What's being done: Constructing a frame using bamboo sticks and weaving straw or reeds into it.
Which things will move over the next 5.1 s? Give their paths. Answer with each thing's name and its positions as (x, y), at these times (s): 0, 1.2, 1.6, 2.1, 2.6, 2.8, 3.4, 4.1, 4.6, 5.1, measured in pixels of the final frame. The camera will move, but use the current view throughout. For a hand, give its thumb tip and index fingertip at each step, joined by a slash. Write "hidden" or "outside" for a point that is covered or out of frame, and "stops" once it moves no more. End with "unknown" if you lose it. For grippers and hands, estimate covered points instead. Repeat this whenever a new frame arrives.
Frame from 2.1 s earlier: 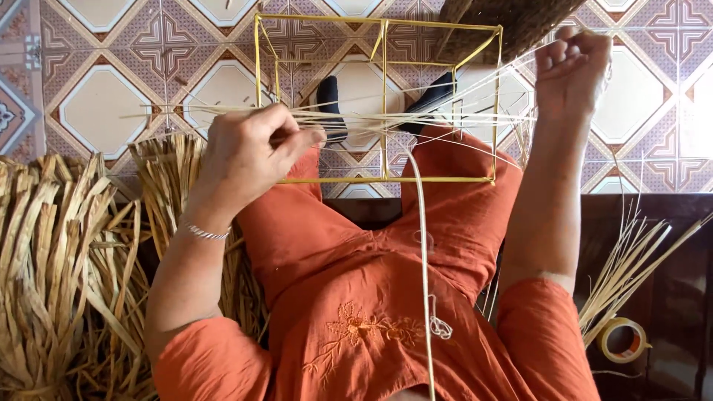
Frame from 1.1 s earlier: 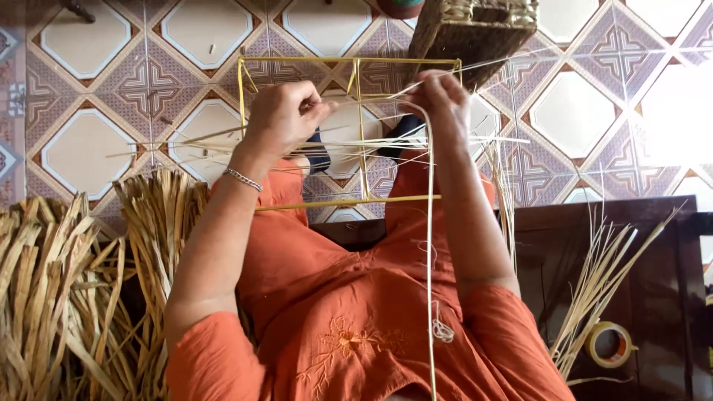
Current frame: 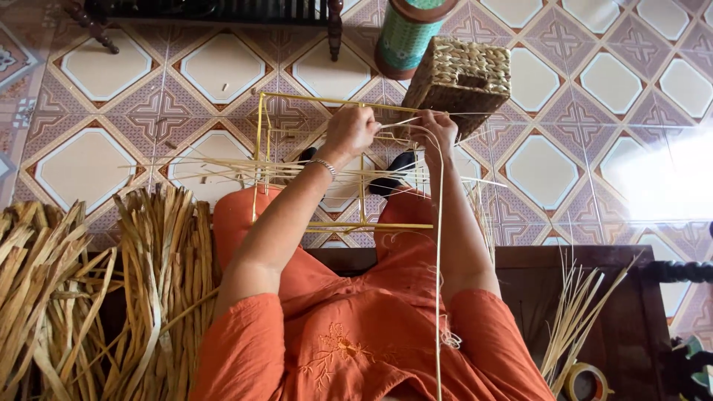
long thin bamboo strip: (401, 123) (431, 103) (417, 111) (397, 123) (366, 82) (332, 102) (381, 129) (366, 162) (361, 144) hidden
left hand: (380, 121)/(369, 125) (402, 109)/(400, 110) (394, 117)/(390, 124) (378, 112)/(371, 125) (339, 97)/(342, 94) (304, 114)/(306, 120) (272, 170)/(275, 164) (326, 181)/(326, 181) (342, 155)/(332, 148) (217, 78)/(221, 100)
right hand: (426, 107)/(421, 111) (400, 108)/(395, 114) (396, 110)/(389, 120) (402, 112)/(396, 121) (407, 120)/(398, 124) (329, 160)/(321, 164) (415, 148)/(379, 138) (363, 167)/(354, 174) (322, 186)/(324, 173) (324, 289)/(316, 294)

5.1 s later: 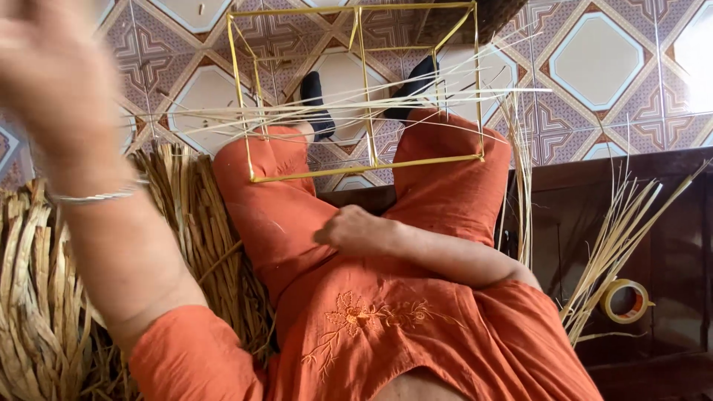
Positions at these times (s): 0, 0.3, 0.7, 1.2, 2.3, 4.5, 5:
bunch of thin bamboo sticks: (345, 106) (345, 106) (377, 108) (370, 99) (368, 105) hidden (354, 2)
left hand: outside/(141, 28) (246, 36)/(247, 43) (352, 141)/(338, 93) (339, 105)/(330, 108) (337, 121)/(335, 107) unknown
right hand: (338, 230)/(330, 235) (526, 108)/(510, 107) (580, 132)/(594, 130) (542, 186)/(541, 187) (553, 187)/(551, 187) (412, 91)/(412, 63) (496, 207)/(528, 198)

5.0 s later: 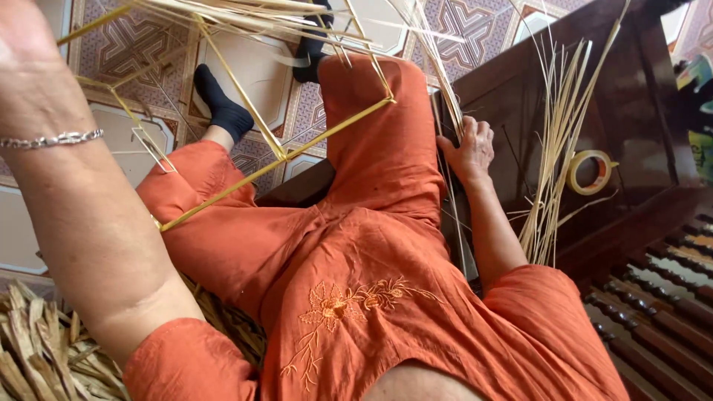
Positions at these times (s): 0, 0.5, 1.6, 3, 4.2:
bunch of thin bamboo sticks: (178, 9) (128, 45) outside (2, 61) outside
left hand: outside outside/(6, 10) outside outside (239, 14)/outside
right hand: (439, 142)/(464, 120) (443, 138)/(462, 123) (280, 35)/outside (272, 18)/outside outside

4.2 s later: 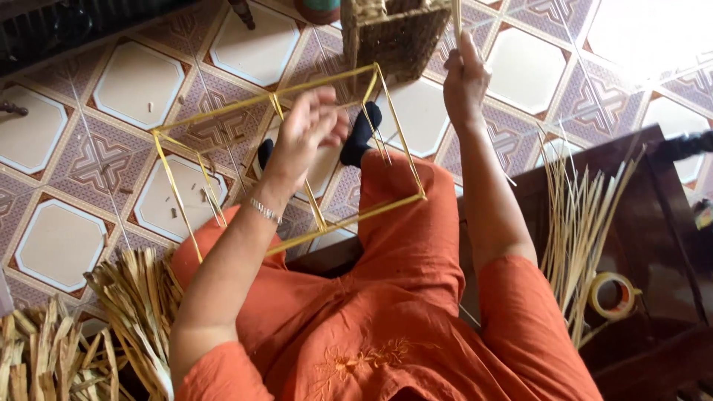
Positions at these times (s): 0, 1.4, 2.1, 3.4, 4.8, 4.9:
bunch of thin bamboo sticks: (458, 28) outside (263, 96) stops
flat dried straw strip: hidden hidden hidden (287, 150) (185, 373) (185, 373)
flat dried straw strip: hidden hidden hidden hidden (109, 294) (149, 287)
left hand: (335, 113)/(337, 95) (84, 236)/(83, 231) (190, 318)/(184, 323) (265, 195)/(272, 204) (119, 321)/(122, 320) (144, 302)/(146, 300)
right hand: (459, 51)/(463, 27) outside (301, 121)/(289, 118) (330, 74)/(334, 88) (216, 293)/(196, 265) (200, 274)/(188, 255)

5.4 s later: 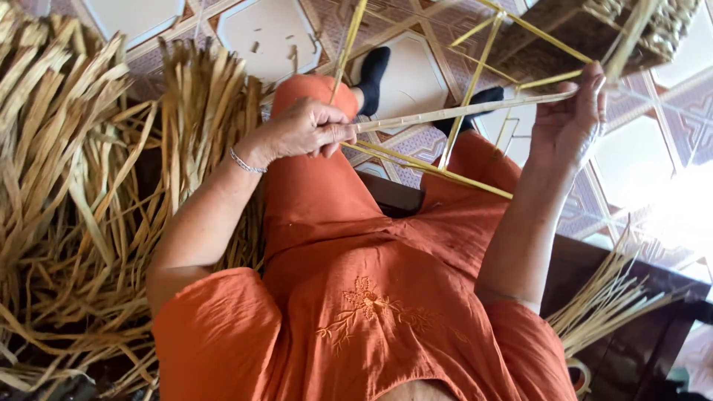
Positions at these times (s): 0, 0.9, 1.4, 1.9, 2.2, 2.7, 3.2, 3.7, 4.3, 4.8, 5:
yellow rectangular basket frame: (468, 89) (480, 93) (488, 92) (489, 94) (487, 93) (487, 93) (492, 101) (488, 92) (499, 95) (503, 87) (504, 88)
flat dried straw strip: (457, 111) (360, 139) (352, 151) (375, 112) (376, 124) (365, 140) (409, 125) (386, 158) (397, 153) (403, 144) (403, 146)
left hand: (354, 135)/(349, 145) (338, 116)/(340, 110) (341, 128)/(340, 121) (346, 127)/(353, 115) (340, 124)/(348, 124) (349, 131)/(360, 113) (366, 141)/(376, 131) (377, 120)/(375, 122) (383, 129)/(382, 127) (386, 125)/(386, 122) (385, 125)/(385, 121)
right hand: (600, 81)/(588, 76) (351, 130)/(350, 132) (355, 158)/(351, 160) (391, 93)/(407, 95) (388, 111)/(397, 109) (372, 153)/(376, 153) (442, 91)/(462, 81) (650, 123)/(643, 122) (664, 112)/(659, 112) (670, 88)/(654, 94) (651, 88)/(644, 90)

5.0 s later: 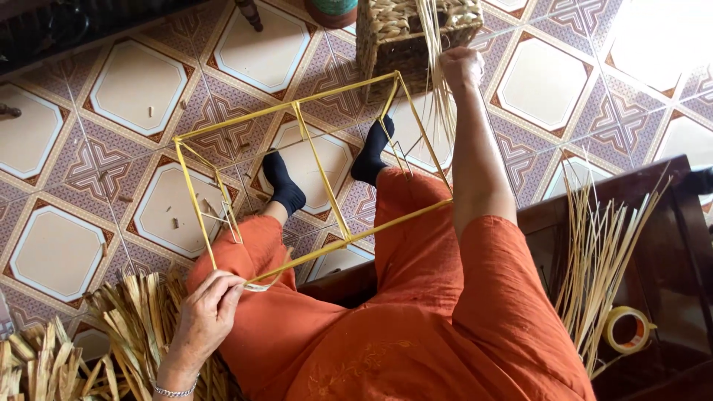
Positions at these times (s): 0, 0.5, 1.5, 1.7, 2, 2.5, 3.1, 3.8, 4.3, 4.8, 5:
yellow rectangular basket frame: (320, 169) (317, 174) (298, 184) (281, 205) (281, 201) (290, 195) (294, 190) (303, 184) (305, 176) (299, 177) (292, 179)
flat dried straw strip: (270, 284) (268, 290) (283, 276) (255, 295) (254, 291) (262, 280) (225, 236) (270, 270) (267, 271) (243, 288) (252, 264)
single thin bamboo stick: hidden (457, 61) (277, 190) (196, 209) (190, 219) (208, 231) (201, 236) (208, 234) (214, 223) (196, 225) (202, 231)
left hand: (239, 285)/(237, 281) (239, 286)/(238, 281) (214, 274)/(221, 260) (204, 272)/(198, 261) (216, 267)/(212, 261) (222, 261)/(219, 263) (229, 269)/(217, 261) (235, 266)/(235, 263) (240, 265)/(240, 267) (235, 266)/(238, 266) (232, 265)/(234, 258)
right hand: (450, 53)/(446, 59) (474, 53)/(469, 54) (284, 182)/(285, 181) (207, 235)/(204, 240) (208, 256)/(203, 246) (258, 290)/(257, 282) (218, 239)/(226, 232) (259, 290)/(264, 290) (259, 292)/(261, 283) (245, 310)/(252, 308) (258, 281)/(257, 266)

